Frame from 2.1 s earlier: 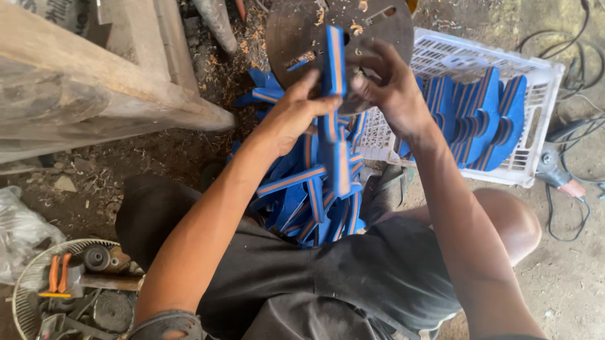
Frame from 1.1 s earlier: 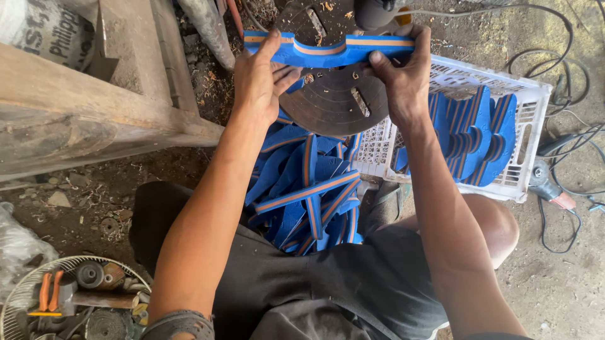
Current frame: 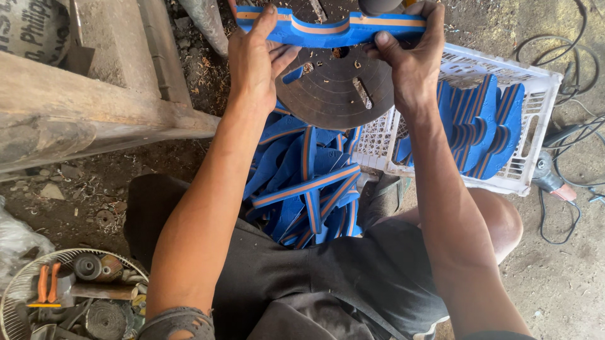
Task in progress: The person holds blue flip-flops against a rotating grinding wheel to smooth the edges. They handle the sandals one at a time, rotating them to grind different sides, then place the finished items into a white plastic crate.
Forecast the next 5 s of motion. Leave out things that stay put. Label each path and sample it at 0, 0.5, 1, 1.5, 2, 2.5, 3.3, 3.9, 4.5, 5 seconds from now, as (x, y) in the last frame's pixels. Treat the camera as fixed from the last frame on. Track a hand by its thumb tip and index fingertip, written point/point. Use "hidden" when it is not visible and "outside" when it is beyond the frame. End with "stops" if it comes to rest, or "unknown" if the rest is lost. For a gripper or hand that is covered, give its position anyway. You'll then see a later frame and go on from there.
blue notched foam piece with orange stripe: (323, 29) (330, 31) (342, 15) (348, 13) (351, 22) (339, 21) (337, 50) (301, 48) (318, 24) (317, 25)
left hand: (270, 9)/(279, 11) (274, 11)/(279, 6) outside outside outside/(300, 8) (298, 1)/outside (305, 36)/(269, 10) (261, 27)/(252, 26) (276, 4)/(279, 6) (273, 4)/(277, 4)
right hand: (377, 27)/(407, 12) (385, 34)/(413, 18) (400, 16)/outside (405, 20)/outside (405, 17)/(418, 10) (379, 36)/(401, 14) (372, 55)/(379, 51) (373, 51)/(371, 40) (395, 24)/(393, 19) (394, 26)/(393, 25)

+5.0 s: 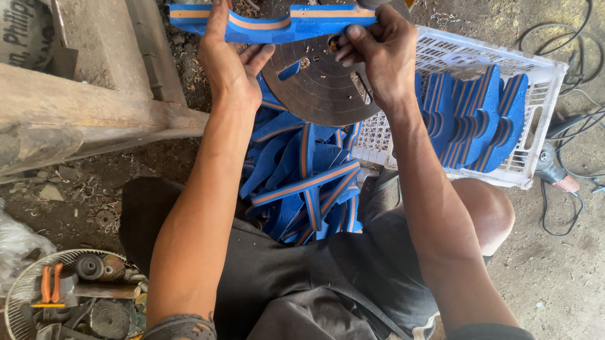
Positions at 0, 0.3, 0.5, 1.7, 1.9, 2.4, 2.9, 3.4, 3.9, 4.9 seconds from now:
blue notched foam piece with orange stripe: (268, 26) (270, 39) (273, 43) (293, 101) (302, 108) (308, 103) (302, 137) (358, 208) (324, 209) (314, 207)
blue notched foam piece with orange stripe: hidden hidden hidden hidden hidden hidden (458, 177) (451, 150) (445, 151) (480, 161)
left hand: (213, 6)/(227, 3) (218, 21)/(226, 19) (221, 25)/(225, 26) (238, 81)/(256, 67) (244, 85)/(266, 76) (265, 80)/(253, 70) (275, 123)/(237, 83) (359, 218)/(363, 178) (337, 199)/(329, 171) (352, 136)/(342, 141)
right hand: (352, 24)/(351, 23) (353, 37)/(353, 35) (356, 41)/(355, 37) (371, 94)/(369, 91) (378, 102)/(375, 99) (374, 106)/(377, 88) (415, 109)/(398, 120) (427, 173)/(437, 169) (413, 174)/(429, 157) (485, 161)/(478, 160)

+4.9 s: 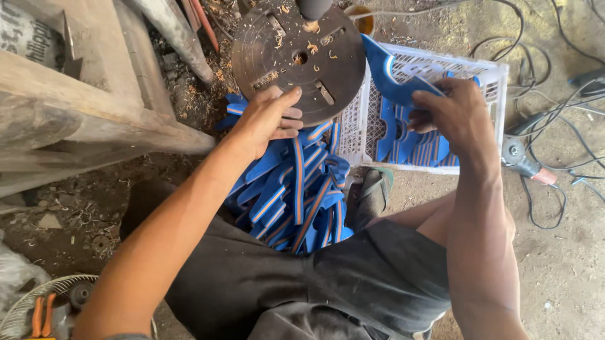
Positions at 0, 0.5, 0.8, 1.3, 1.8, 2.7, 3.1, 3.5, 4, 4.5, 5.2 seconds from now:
blue notched foam piece with orange stripe: (408, 87) (414, 86) (334, 106) (289, 68) (269, 54) (263, 43) (263, 41) (262, 39) (262, 39) (268, 44) (260, 52)
left hand: (297, 91)/(293, 103) (315, 93)/(315, 101) (297, 76)/(302, 84) (246, 48)/(256, 52) (229, 36)/(246, 41) (220, 30)/(238, 37) (219, 28)/(236, 32) (217, 26)/(233, 27) (215, 30)/(229, 27) (223, 33)/(244, 40) (225, 38)/(226, 39)
right hand: (417, 91)/(414, 97) (437, 96)/(435, 97) (378, 123)/(378, 117) (331, 67)/(335, 58) (320, 54)/(325, 38) (317, 44)/(321, 29) (316, 43)/(320, 28) (317, 41)/(321, 25) (318, 43)/(323, 24) (325, 51)/(332, 28) (318, 55)/(318, 38)

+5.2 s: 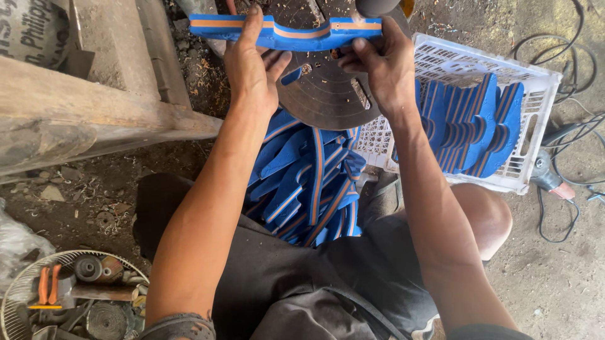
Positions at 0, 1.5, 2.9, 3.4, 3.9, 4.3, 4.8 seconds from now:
blue notched foam piece with orange stripe: (295, 35) (287, 46) (291, 51) (294, 68) (300, 79) (302, 89) (298, 92)
left hand: (253, 11)/(251, 10) (241, 20)/(261, 31) (243, 29)/(260, 31) (262, 50)/(238, 33) (273, 68)/(238, 38) (292, 82)/(238, 43) (274, 64)/(251, 48)
right hand: (357, 40)/(360, 20) (352, 49)/(350, 45) (356, 54)/(358, 57) (338, 75)/(354, 67) (365, 90)/(363, 86) (354, 111)/(353, 102) (363, 130)/(340, 113)

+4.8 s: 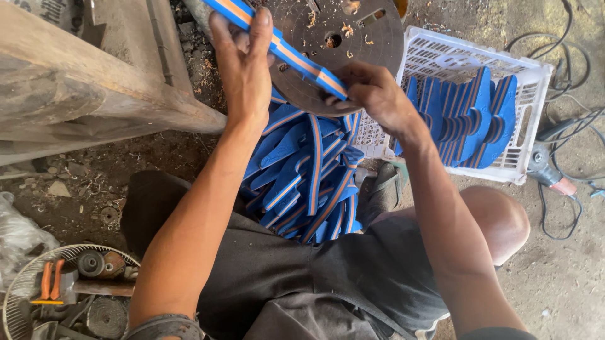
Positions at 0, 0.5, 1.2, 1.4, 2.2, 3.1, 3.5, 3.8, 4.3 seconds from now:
blue notched foam piece with orange stripe: (288, 53) (313, 86) (315, 32) (313, 29) (310, 25) (307, 19) (306, 14) stops
left hand: (264, 17)/(243, 10) (314, 61)/(302, 79) (257, 14)/(261, 19) (258, 9)/(263, 13) (252, 5)/(257, 4) outside outside outside outside
right hand: (353, 92)/(331, 78) (351, 71)/(363, 51) (364, 32)/(389, 9) (361, 28)/(382, 12) (361, 24)/(385, 12) (358, 18)/(383, 8) (359, 15)/(383, 4) stops

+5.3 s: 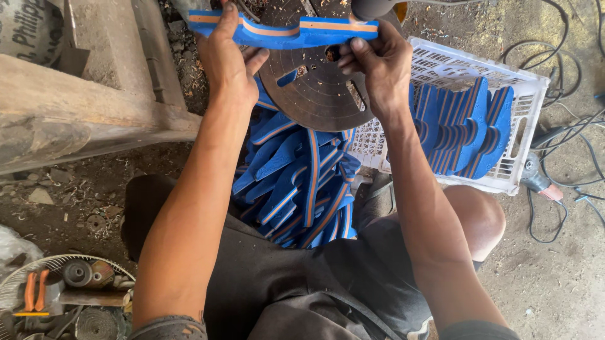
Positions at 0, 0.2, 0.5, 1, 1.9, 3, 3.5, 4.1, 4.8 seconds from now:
blue notched foam piece with orange stripe: (280, 34) (272, 35) (270, 34) (269, 36) (271, 36) (270, 28) (267, 43) (304, 159) (302, 183)
left hand: (227, 6)/(221, 4) (221, 8)/(221, 8) (214, 7)/(216, 6) (214, 12)/(218, 11) (214, 12)/(196, 11) outside/(199, 5) (220, 18)/(187, 12) (320, 127)/(301, 97) (308, 164)/(296, 136)
right hand: (354, 38)/(355, 23) (349, 38)/(347, 29) (348, 38)/(347, 33) (347, 39)/(348, 40) (351, 40)/(349, 36) (356, 36)/(356, 27) (339, 59)/(342, 52) (457, 115)/(466, 109) (454, 148)/(475, 132)

